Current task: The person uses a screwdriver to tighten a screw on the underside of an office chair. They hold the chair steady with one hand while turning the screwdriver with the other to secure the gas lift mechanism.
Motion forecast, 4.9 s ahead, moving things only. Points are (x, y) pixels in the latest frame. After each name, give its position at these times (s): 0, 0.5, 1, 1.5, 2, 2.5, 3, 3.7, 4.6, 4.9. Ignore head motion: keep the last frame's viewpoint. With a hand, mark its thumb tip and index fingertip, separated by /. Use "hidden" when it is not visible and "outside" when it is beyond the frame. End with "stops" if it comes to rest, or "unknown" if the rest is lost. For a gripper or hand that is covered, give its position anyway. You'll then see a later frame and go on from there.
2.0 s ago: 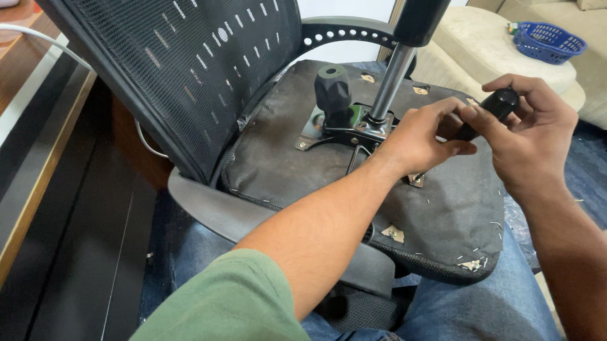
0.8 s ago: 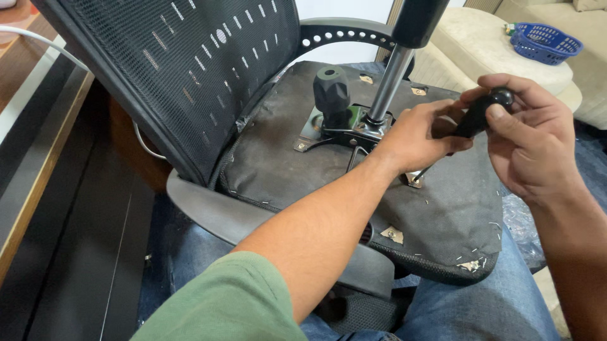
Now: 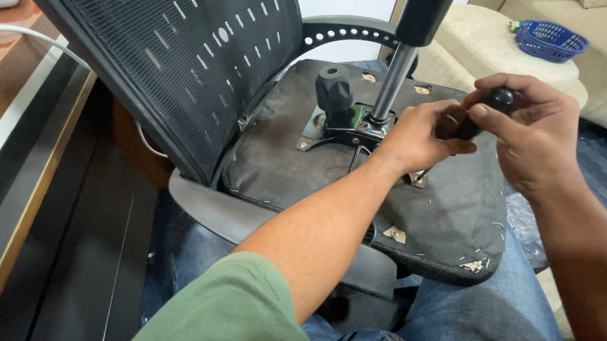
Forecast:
left hand: (470, 152)/(464, 120) (467, 150)/(462, 129) (471, 145)/(472, 121) (484, 154)/(477, 118) (468, 140)/(479, 99) (476, 145)/(470, 117) (477, 141)/(471, 103) (461, 131)/(467, 101) (461, 135)/(471, 98) (485, 145)/(474, 112)
right hand: (475, 111)/(481, 91) (482, 116)/(491, 87) (485, 111)/(493, 83) (476, 105)/(493, 82) (487, 111)/(489, 73) (468, 105)/(490, 82) (481, 101)/(495, 72) (495, 111)/(500, 67) (497, 106)/(497, 67) (478, 111)/(497, 80)

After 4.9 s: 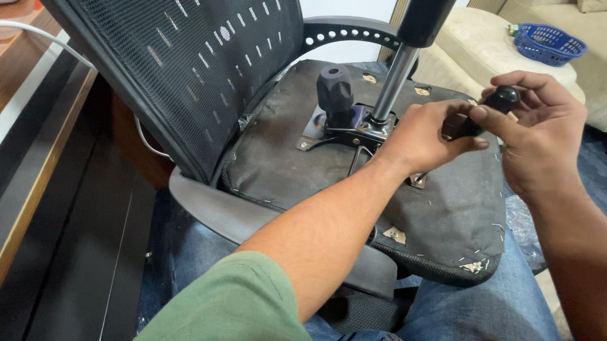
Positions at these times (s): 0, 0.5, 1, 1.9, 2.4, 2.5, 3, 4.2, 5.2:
black-handled screwdriver: (474, 125) (474, 120) (477, 126) (476, 125) (474, 121) (471, 123) (464, 118) (467, 119) (469, 124)
left hand: (486, 147)/(475, 115) (468, 133)/(470, 102) (489, 148)/(475, 118) (488, 146)/(476, 122) (471, 137)/(474, 101) (474, 145)/(472, 106) (463, 140)/(460, 108) (465, 140)/(468, 118) (482, 152)/(464, 120)
right hand: (480, 114)/(498, 83) (503, 110)/(506, 75) (475, 115)/(494, 91) (474, 115)/(495, 89) (491, 108)/(489, 73) (482, 108)/(486, 74) (482, 107)/(480, 70) (480, 108)/(483, 65) (455, 113)/(468, 89)

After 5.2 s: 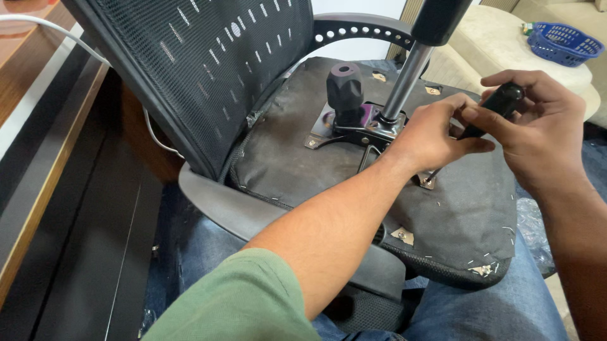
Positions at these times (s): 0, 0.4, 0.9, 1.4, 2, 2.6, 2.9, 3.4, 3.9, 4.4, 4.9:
left hand: (494, 150)/(476, 118) (488, 143)/(490, 108) (493, 148)/(481, 121) (491, 141)/(496, 114) (484, 142)/(476, 116) (487, 145)/(477, 123) (481, 141)/(476, 123) (486, 141)/(479, 115) (480, 130)/(481, 103) (497, 147)/(485, 111) (480, 136)/(484, 103)
right hand: (468, 110)/(482, 85) (499, 107)/(498, 81) (485, 110)/(497, 84) (512, 115)/(505, 80) (500, 102)/(503, 71) (480, 119)/(500, 86) (483, 111)/(500, 74) (496, 106)/(502, 71) (506, 107)/(512, 66) (486, 107)/(501, 79) (519, 96)/(514, 65)

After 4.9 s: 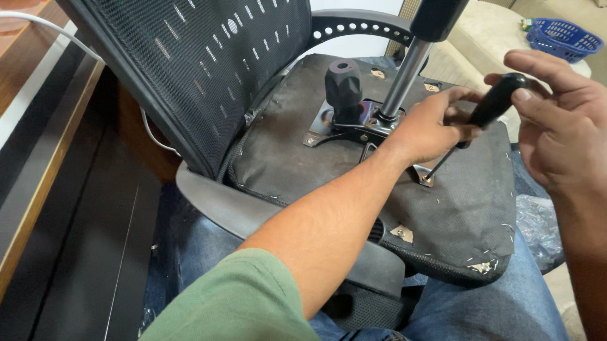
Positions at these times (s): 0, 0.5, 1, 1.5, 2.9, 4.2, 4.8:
left hand: (479, 133)/(482, 100) (488, 147)/(480, 110) (478, 135)/(487, 99) (486, 139)/(477, 107) (488, 137)/(485, 101) (490, 143)/(481, 104) (487, 143)/(482, 109)
right hand: (517, 92)/(512, 62) (486, 98)/(501, 77) (515, 97)/(506, 63) (490, 103)/(500, 71) (499, 102)/(508, 69) (496, 98)/(509, 71) (487, 107)/(501, 68)

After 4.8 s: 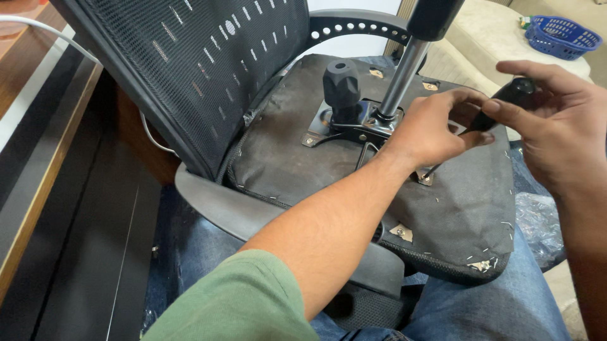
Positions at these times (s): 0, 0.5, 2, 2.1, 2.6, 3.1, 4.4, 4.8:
left hand: (487, 143)/(482, 108) (474, 131)/(477, 92) (487, 140)/(468, 88) (482, 134)/(467, 78) (495, 150)/(479, 93) (482, 140)/(482, 80) (471, 132)/(481, 98) (478, 139)/(465, 90)
right hand: (487, 106)/(501, 67) (503, 103)/(504, 62) (494, 95)/(496, 70) (505, 94)/(503, 64) (488, 97)/(501, 72) (511, 87)/(506, 78) (494, 99)/(502, 68) (486, 99)/(490, 74)

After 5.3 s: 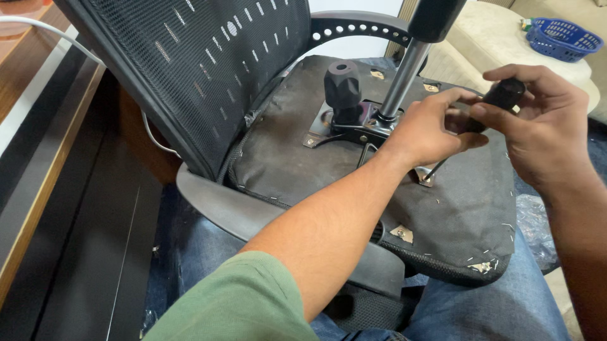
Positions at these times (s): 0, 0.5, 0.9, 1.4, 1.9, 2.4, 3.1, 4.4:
black-handled screwdriver: (482, 118) (479, 116) (475, 116) (467, 112) (471, 113) stops
left hand: (485, 144)/(480, 102) (465, 136)/(471, 112) (474, 145)/(462, 122) (456, 134)/(463, 114) (474, 141)/(462, 121) (466, 143)/(461, 115) (454, 140)/(462, 118) (477, 142)/(463, 116)
right hand: (477, 108)/(487, 83) (502, 110)/(498, 62) (473, 117)/(486, 80) (485, 106)/(482, 63) (472, 106)/(483, 67) (475, 111)/(485, 68) (485, 110)/(484, 64) (460, 112)/(478, 77)

